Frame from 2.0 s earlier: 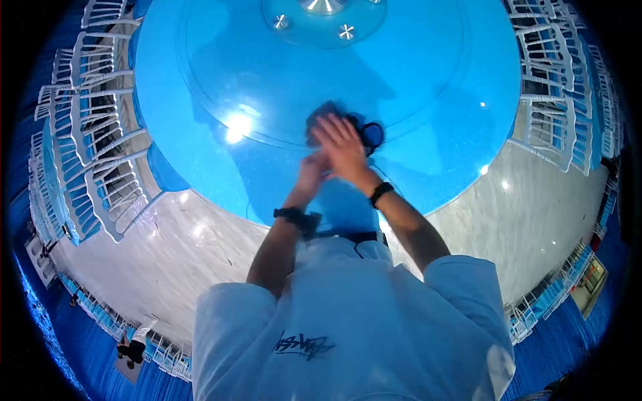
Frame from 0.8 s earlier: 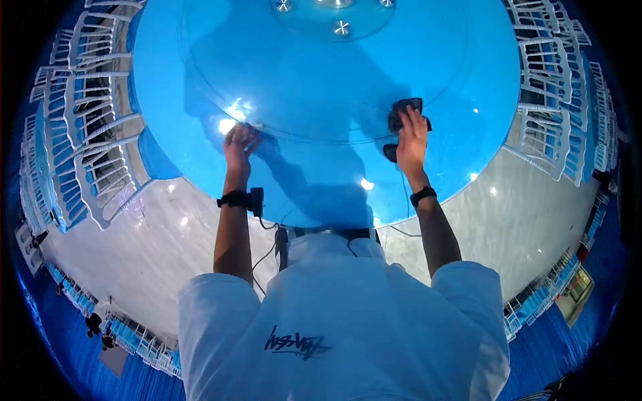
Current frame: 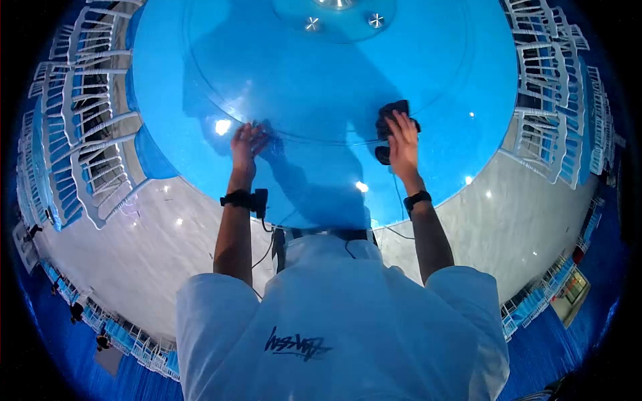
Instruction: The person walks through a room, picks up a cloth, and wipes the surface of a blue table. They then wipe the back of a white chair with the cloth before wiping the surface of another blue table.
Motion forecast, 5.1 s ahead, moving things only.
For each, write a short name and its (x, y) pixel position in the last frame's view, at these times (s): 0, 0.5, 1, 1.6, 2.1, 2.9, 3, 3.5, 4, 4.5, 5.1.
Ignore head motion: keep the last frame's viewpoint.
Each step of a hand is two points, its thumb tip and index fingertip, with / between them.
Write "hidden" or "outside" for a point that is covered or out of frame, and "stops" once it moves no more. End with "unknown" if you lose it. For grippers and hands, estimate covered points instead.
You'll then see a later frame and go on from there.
dark grey and blue cloth: (395, 116) (348, 107) (414, 110) (352, 125) (377, 105) (328, 158) (330, 160) (318, 160) (301, 154) (167, 230) (102, 278)
round glass turntable: (332, 28) (338, 31) (335, 30) (338, 21) (337, 18) outside stops
left hand: (250, 125)/(258, 126) (318, 143)/(323, 148) (246, 118)/(249, 120) (267, 135)/(270, 130) (277, 131)/(279, 139) (309, 187)/(311, 191) (280, 200)/(284, 203) (228, 281)/(229, 282) (240, 292)/(241, 289) (199, 287)/(202, 284) (116, 305)/(117, 303)
right hand: (390, 134)/(383, 118) (339, 124)/(339, 104) (401, 114)/(410, 104) (356, 146)/(345, 130) (361, 117)/(370, 103) (329, 176)/(319, 168) (330, 177)/(321, 168) (317, 162)/(328, 146) (298, 157)/(317, 149) (198, 182)/(209, 171) (101, 282)/(102, 276)

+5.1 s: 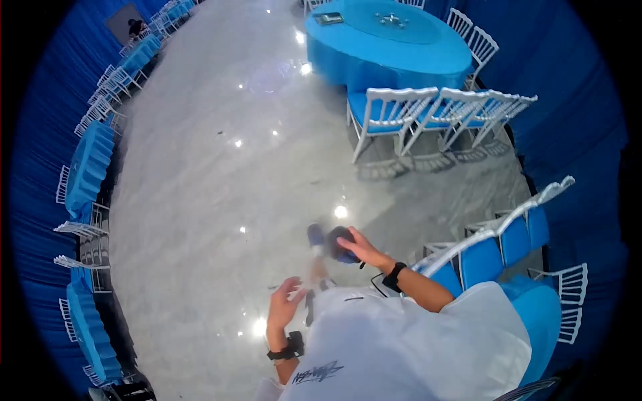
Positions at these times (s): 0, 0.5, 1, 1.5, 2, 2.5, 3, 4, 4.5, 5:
dark grey and blue cloth: (341, 244) (307, 129) (298, 84) (260, 34) (267, 16) outside outside outside outside outside
left hand: (305, 290)/(297, 277) (295, 141)/(299, 131) (285, 88)/(284, 83) (255, 41)/(253, 37) (262, 21)/(261, 18) outside/(272, 0) outside outside outside outside
right hand: (338, 243)/(339, 237) (302, 129)/(305, 126) (305, 87)/(307, 82) (263, 30)/(269, 31) (269, 15)/(274, 14) outside outside outside outside outside

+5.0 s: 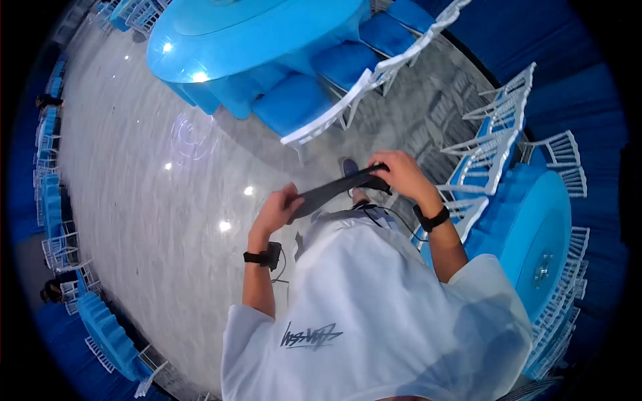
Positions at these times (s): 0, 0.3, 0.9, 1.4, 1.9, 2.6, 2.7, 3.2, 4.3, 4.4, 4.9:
dark grey and blue cloth: (336, 187) (320, 108) (321, 112) (324, 106) (351, 92) (347, 90) (347, 90) (343, 89) (301, 135) (298, 134) (300, 140)
left hand: (300, 200)/(292, 198) (282, 113)/(270, 100) (315, 128)/(312, 126) (323, 122)/(319, 112) (350, 101)/(345, 94) (354, 95)/(352, 93) (354, 93)/(353, 92) (343, 103)/(336, 97) (281, 122)/(279, 123) (281, 123)/(278, 124) (281, 127)/(278, 129)
right hand: (374, 170)/(373, 163) (342, 82)/(330, 57) (325, 120)/(326, 120) (340, 101)/(337, 99) (365, 84)/(359, 83) (364, 85)/(353, 83) (362, 85)/(352, 83) (361, 86)/(345, 85) (300, 135)/(305, 136) (301, 135)/(305, 133) (308, 141)/(306, 137)

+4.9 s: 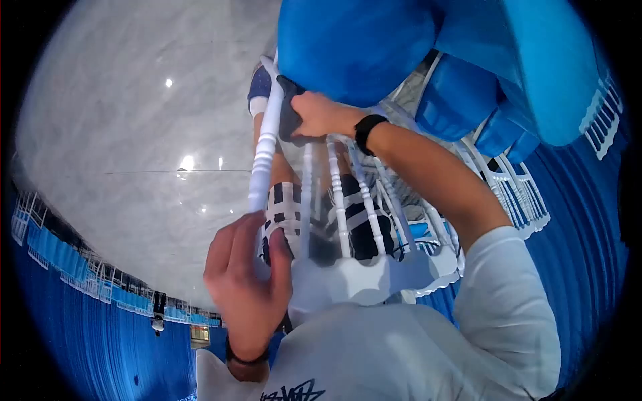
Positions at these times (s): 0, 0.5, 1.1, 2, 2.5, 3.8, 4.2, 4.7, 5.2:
dark grey and blue cloth: (290, 108) (289, 107) (288, 108) (291, 108) (302, 106) (314, 110) (324, 115) (348, 121) (345, 118)
left hand: (273, 239)/(261, 220) (269, 227)/(263, 230) (265, 235)/(260, 235) (262, 239)/(262, 226) (266, 239)/(259, 231) (264, 242)/(248, 232) (255, 236)/(240, 233) (252, 234)/(238, 236) (260, 237)/(245, 236)
right hand: (295, 134)/(301, 116) (296, 127)/(300, 117) (293, 127)/(301, 111) (299, 126)/(302, 115) (317, 136)/(319, 120) (340, 138)/(331, 127) (346, 126)/(340, 120) (360, 143)/(362, 133) (363, 141)/(358, 133)

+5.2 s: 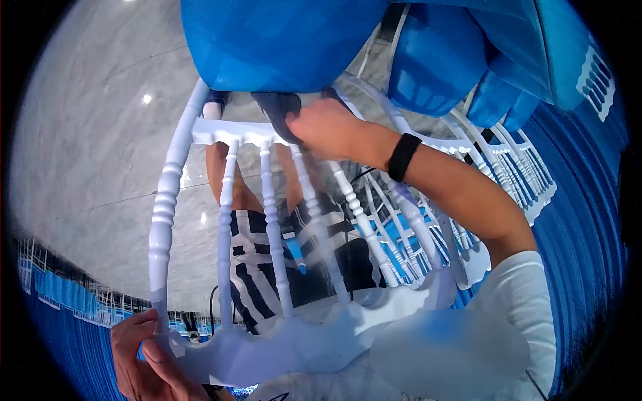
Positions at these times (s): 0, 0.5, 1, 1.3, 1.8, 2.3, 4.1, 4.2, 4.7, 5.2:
dark grey and blue cloth: (283, 113) (311, 116) (316, 121) (303, 114) (308, 115) hidden hidden hidden hidden hidden
left hand: (148, 327)/(148, 314) (139, 327)/(135, 317) (156, 336)/(154, 327) (173, 351)/(171, 344) (188, 361)/(184, 362) (216, 373)/(197, 345) unknown
right hand: (312, 138)/(305, 129) (338, 142)/(326, 123) (333, 135)/(326, 122) (335, 135)/(324, 125) (335, 141)/(328, 124) outside unknown

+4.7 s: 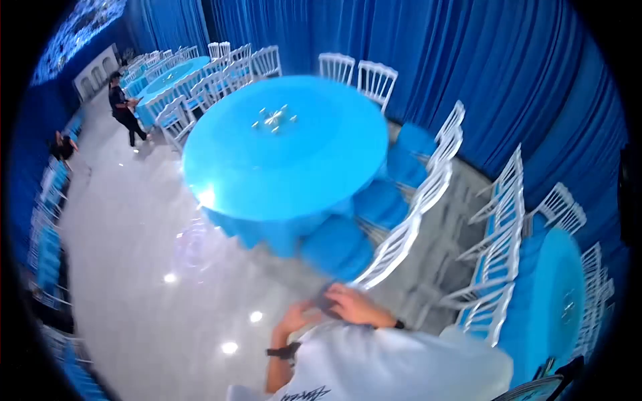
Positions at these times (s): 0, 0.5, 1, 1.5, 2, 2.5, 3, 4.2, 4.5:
dark grey and blue cloth: (324, 300) (269, 298) (223, 239) (203, 203) (215, 204) (238, 175) (247, 162) (229, 193) (232, 179)
left hand: (319, 316)/(317, 302) (256, 300)/(254, 305) (214, 243)/(210, 253) (192, 201)/(189, 205) (202, 205)/(203, 197) (223, 175)/(221, 175) (233, 159)/(230, 160) (213, 189)/(213, 186) (223, 174)/(222, 171)
right hand: (334, 307)/(326, 296) (262, 286)/(266, 283) (237, 233)/(230, 230) (214, 211)/(215, 199) (238, 207)/(238, 205) (247, 179)/(254, 173) (265, 170)/(262, 162) (264, 180)/(264, 179) (244, 177)/(244, 173)

